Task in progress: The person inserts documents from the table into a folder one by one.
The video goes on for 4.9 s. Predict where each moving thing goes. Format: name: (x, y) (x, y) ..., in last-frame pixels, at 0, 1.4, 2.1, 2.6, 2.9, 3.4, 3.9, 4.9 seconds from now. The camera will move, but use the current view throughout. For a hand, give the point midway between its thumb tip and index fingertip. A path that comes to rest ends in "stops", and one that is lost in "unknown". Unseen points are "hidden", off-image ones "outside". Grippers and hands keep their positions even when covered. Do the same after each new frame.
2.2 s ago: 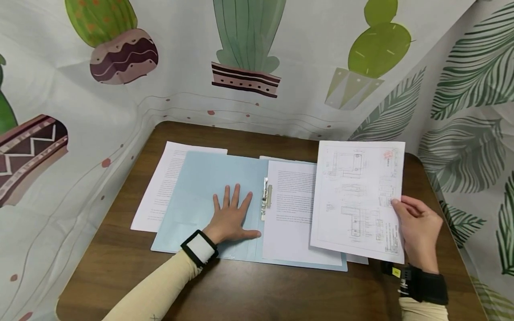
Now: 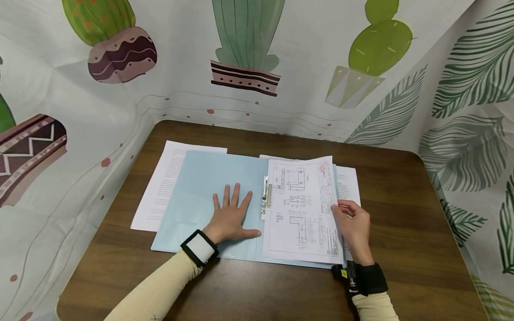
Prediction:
right hand: (331, 204) (328, 208) (320, 210) (319, 211) (319, 211) (319, 211) (320, 210) (343, 205)

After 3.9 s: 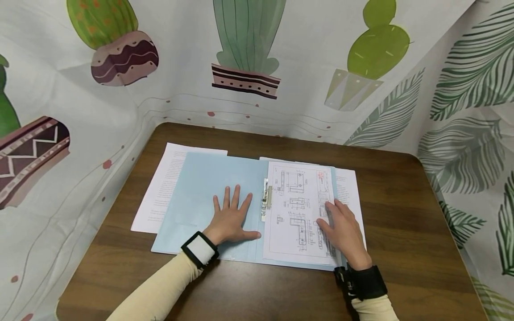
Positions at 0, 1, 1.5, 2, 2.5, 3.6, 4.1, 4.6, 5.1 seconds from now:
text sheet with red marks: (349, 195) (349, 195) (349, 195) (349, 195) (349, 207) (349, 213) (349, 212) (349, 211) (355, 207)
right hand: (319, 212) (342, 207) (345, 212) (345, 212) (344, 211) (355, 213) (355, 215) (357, 213) (379, 207)

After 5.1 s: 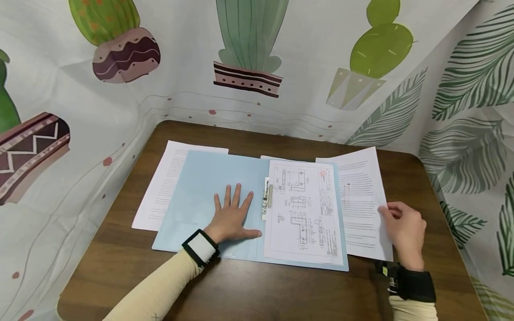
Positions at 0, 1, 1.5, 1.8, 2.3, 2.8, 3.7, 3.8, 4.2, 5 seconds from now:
text sheet with red marks: (359, 206) (419, 178) (413, 179) (388, 185) (352, 194) (330, 200) (314, 206) (311, 207) (307, 208) (305, 210)
right hand: (380, 206) (463, 195) (448, 198) (422, 201) (385, 202) (359, 205) (342, 208) (340, 208) (335, 209) (332, 210)

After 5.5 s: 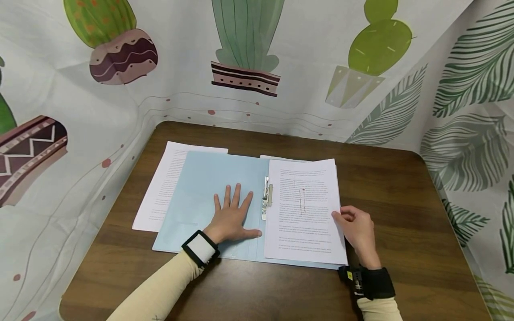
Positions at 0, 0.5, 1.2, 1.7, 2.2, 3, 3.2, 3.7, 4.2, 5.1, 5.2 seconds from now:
right hand: (331, 212) (330, 213) (331, 210) (325, 211) (308, 217) (306, 219) unknown

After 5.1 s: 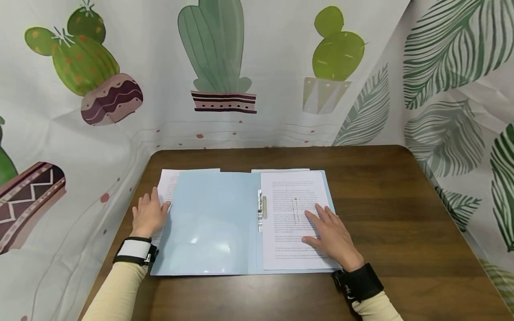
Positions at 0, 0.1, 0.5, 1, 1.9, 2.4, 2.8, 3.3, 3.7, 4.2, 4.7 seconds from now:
text sheet with torn corner: (166, 193) (166, 193) (166, 193) (167, 195) (166, 201) (161, 200) (150, 189) (145, 166) (152, 161) (183, 177) (213, 193)
left hand: (158, 195) (157, 197) (156, 201) (158, 201) (149, 199) (136, 189) (117, 173) (103, 160) (118, 157) (164, 167) (194, 182)

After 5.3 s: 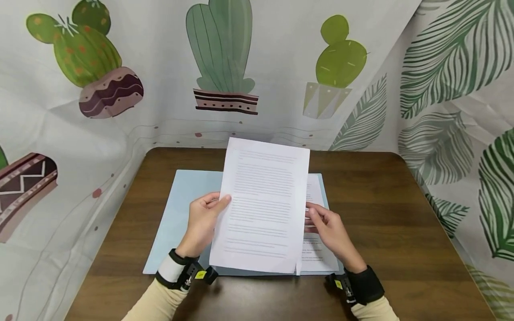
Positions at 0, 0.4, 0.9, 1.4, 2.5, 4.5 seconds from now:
text sheet with torn corner: (262, 205) (268, 209) (281, 213) (300, 212) (307, 217) (297, 219)
left hand: (226, 196) (234, 201) (243, 204) (236, 202) (234, 215) unknown
right hand: (302, 207) (301, 213) (311, 215) (327, 213) (334, 216) (323, 213)

